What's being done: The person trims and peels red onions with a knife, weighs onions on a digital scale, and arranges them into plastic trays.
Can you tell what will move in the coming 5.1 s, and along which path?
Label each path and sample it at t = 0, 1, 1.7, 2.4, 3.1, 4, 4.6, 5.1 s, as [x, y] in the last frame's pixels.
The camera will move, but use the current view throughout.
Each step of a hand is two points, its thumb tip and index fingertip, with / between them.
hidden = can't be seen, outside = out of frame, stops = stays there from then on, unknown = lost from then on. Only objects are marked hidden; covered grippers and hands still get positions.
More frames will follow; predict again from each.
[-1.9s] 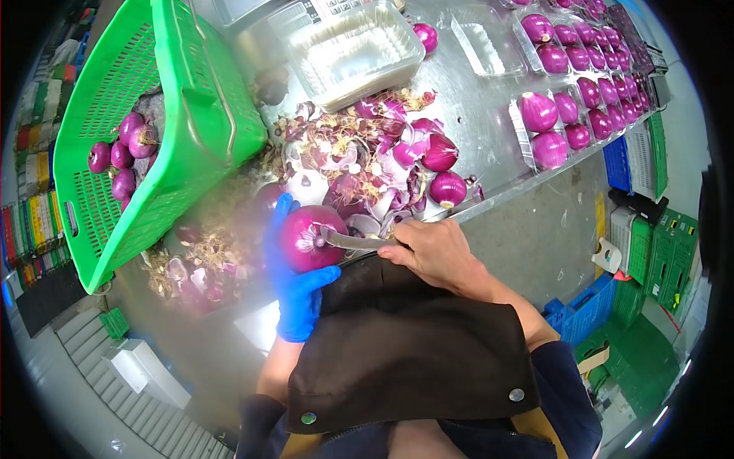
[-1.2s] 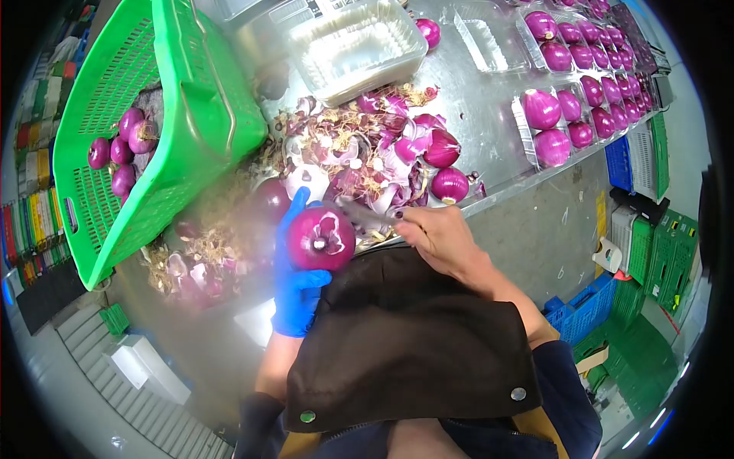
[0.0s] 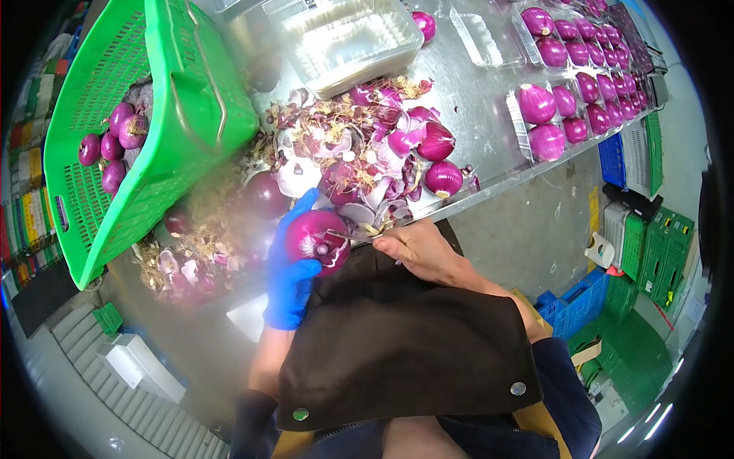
large red onion: [318, 241] [332, 246] [292, 222] [298, 229] [298, 229] [318, 249] [311, 253] [309, 252]
curved knife: [373, 239] [384, 177] [374, 232] [376, 233] [375, 230] [380, 236] [373, 236] [384, 225]
left hand: [319, 262]/[309, 201] [345, 280]/[312, 202] [318, 258]/[258, 193] [335, 264]/[261, 197] [322, 264]/[272, 194] [325, 283]/[305, 213] [314, 281]/[304, 212] [307, 279]/[301, 210]
right hand: [373, 244]/[389, 251] [384, 192]/[395, 179] [371, 247]/[402, 232] [370, 251]/[400, 237] [373, 243]/[406, 231] [380, 225]/[400, 235] [370, 249]/[400, 235] [377, 217]/[390, 230]

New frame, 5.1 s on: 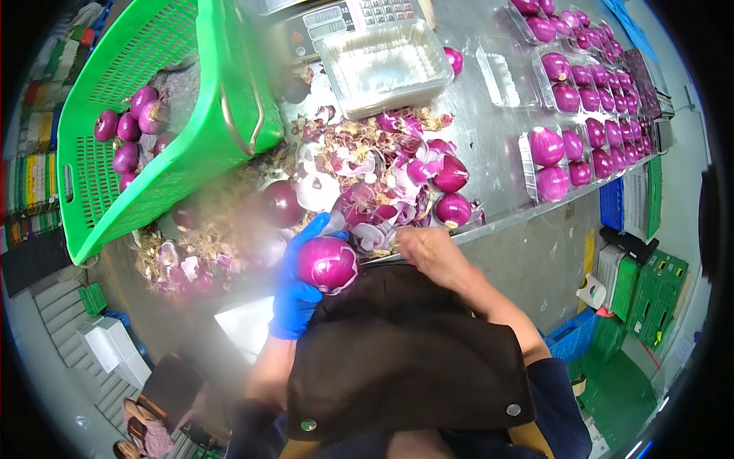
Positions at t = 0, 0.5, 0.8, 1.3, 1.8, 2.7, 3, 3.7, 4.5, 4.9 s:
large red onion: [327, 264] [337, 256] [341, 267] [305, 240] [309, 247] [306, 248] [314, 261] [328, 253] [319, 242] [323, 246]
curved knife: [397, 247] [353, 249] [350, 225] [373, 254] [374, 248] [368, 252] [401, 222] [377, 203] [381, 252] [385, 253]
left hand: [324, 289]/[321, 223] [345, 273]/[335, 228] [356, 284]/[344, 234] [319, 264]/[288, 205] [336, 277]/[295, 209] [321, 278]/[284, 209] [328, 287]/[297, 215] [332, 282]/[312, 209] [334, 261]/[309, 205] [339, 274]/[317, 208]
right hand: [393, 239]/[400, 252] [363, 258]/[350, 227] [367, 233]/[375, 217] [371, 268]/[398, 249] [374, 257]/[395, 248] [374, 256]/[392, 270] [399, 223]/[410, 253] [376, 221]/[389, 196] [387, 265]/[420, 242] [386, 265]/[422, 243]

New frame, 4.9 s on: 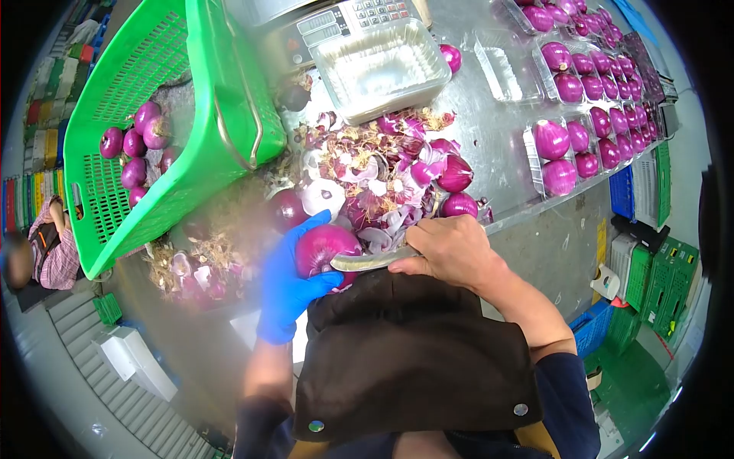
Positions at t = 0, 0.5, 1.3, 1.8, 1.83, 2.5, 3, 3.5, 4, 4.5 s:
large red onion: [328, 255] [327, 262] [312, 263] [314, 272] [313, 271] [337, 283] [297, 248] [302, 248] [305, 247] [314, 251]
curved knife: [390, 258] [386, 261] [371, 257] [401, 216] [399, 228] [377, 192] [373, 260] [371, 267] [376, 263] [370, 248]
left hand: [344, 281]/[321, 217] [346, 290]/[317, 223] [325, 285]/[294, 222] [327, 296]/[295, 229] [324, 295]/[294, 229] [341, 316]/[322, 233] [295, 287]/[269, 216] [305, 287]/[280, 212] [308, 284]/[274, 216] [317, 286]/[286, 212]
right hand: [391, 270]/[427, 247] [392, 250]/[415, 263] [374, 270]/[404, 269] [395, 225]/[415, 264] [390, 230]/[409, 264] [372, 212]/[383, 196] [371, 278]/[402, 258] [373, 284]/[401, 268] [374, 281]/[403, 261] [378, 254]/[401, 264]

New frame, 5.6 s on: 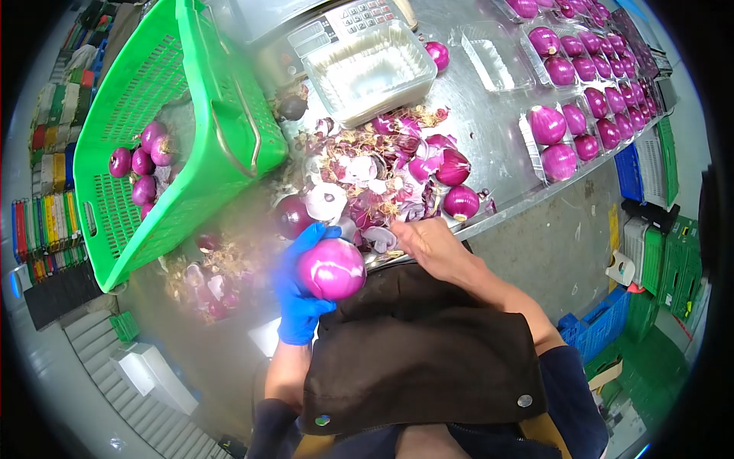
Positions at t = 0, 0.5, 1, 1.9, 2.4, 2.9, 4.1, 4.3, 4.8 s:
large red onion: [331, 269] [342, 259] [346, 263] [358, 273] [361, 275] [319, 245] [336, 274] [325, 257] [327, 253]
curved knife: [396, 227] [379, 236] [362, 247] [360, 258] [372, 232] [386, 252] [383, 200] [383, 236] [386, 252]
left hand: [345, 310]/[313, 226] [333, 287]/[325, 223] [347, 290]/[335, 224] [357, 275]/[353, 237] [368, 292]/[361, 244] [340, 272]/[301, 207] [340, 313]/[332, 228] [333, 283]/[314, 217] [343, 278]/[316, 220]
right hand: [392, 228]/[414, 250] [362, 258]/[359, 217] [373, 256]/[369, 234] [378, 263]/[362, 240] [388, 237]/[393, 222] [386, 269]/[416, 250] [382, 221]/[394, 203] [381, 257]/[406, 233] [386, 267]/[417, 247]

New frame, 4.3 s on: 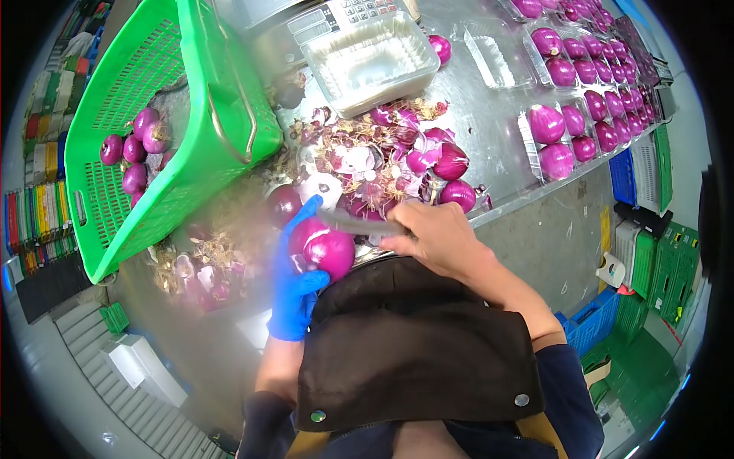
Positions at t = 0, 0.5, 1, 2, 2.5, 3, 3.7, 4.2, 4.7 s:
large red onion: [321, 249] [322, 245] [330, 253] [318, 250] [330, 261] [339, 269] [333, 256] [317, 245] [317, 244]
curved knife: [381, 228] [383, 245] [382, 243] [382, 249] [380, 247] [358, 245] [372, 215] [377, 242] [382, 249]
left hand: [330, 276]/[309, 208] [339, 271]/[311, 211] [348, 283]/[319, 215] [330, 271]/[312, 214] [351, 292]/[329, 224] [345, 291]/[340, 239] [326, 284]/[325, 222] [318, 266]/[308, 213] [322, 266]/[309, 217]
right hand: [379, 250]/[403, 226] [383, 260]/[414, 240] [386, 249]/[404, 251] [383, 266]/[415, 243] [386, 241]/[413, 256] [353, 266]/[344, 231] [369, 233]/[381, 206] [379, 256]/[405, 248] [382, 261]/[406, 250]

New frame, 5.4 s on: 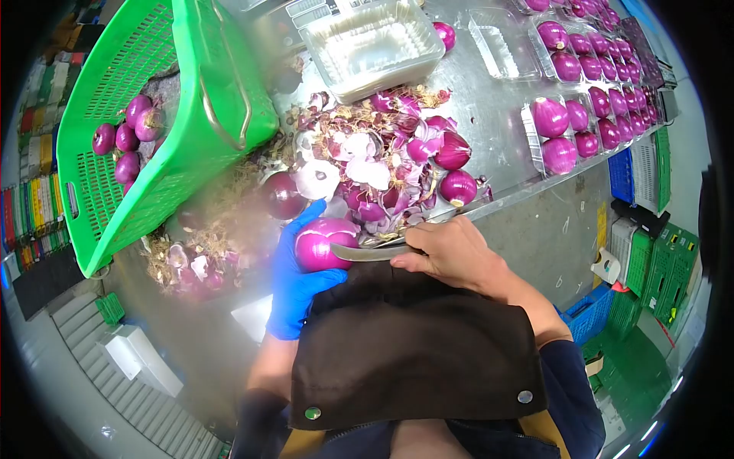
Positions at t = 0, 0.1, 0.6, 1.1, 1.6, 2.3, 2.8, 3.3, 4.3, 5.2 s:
large red onion: [327, 246] [332, 247] [345, 262] [339, 264] [330, 249] [331, 253] [332, 259] [341, 250] [514, 81] [529, 53]
curved knife: [390, 252] [392, 245] [400, 228] [395, 237] [379, 227] [366, 196] [380, 172] [438, 147] [524, 113] [506, 107]
left hand: [350, 277]/[315, 207] [356, 281]/[318, 208] [366, 297]/[321, 205] [360, 299]/[315, 207] [301, 255]/[314, 218] [299, 248]/[327, 221] [288, 237]/[354, 229] [368, 255]/[336, 223] [462, 171]/[443, 127] [333, 236]/[335, 212]
right hand: [394, 264]/[418, 248] [394, 259]/[420, 245] [398, 241]/[420, 238] [394, 240]/[419, 250] [372, 243]/[397, 240] [371, 213]/[380, 191] [357, 225]/[349, 211] [371, 249]/[358, 214] [506, 89]/[507, 70] [484, 116]/[482, 99]

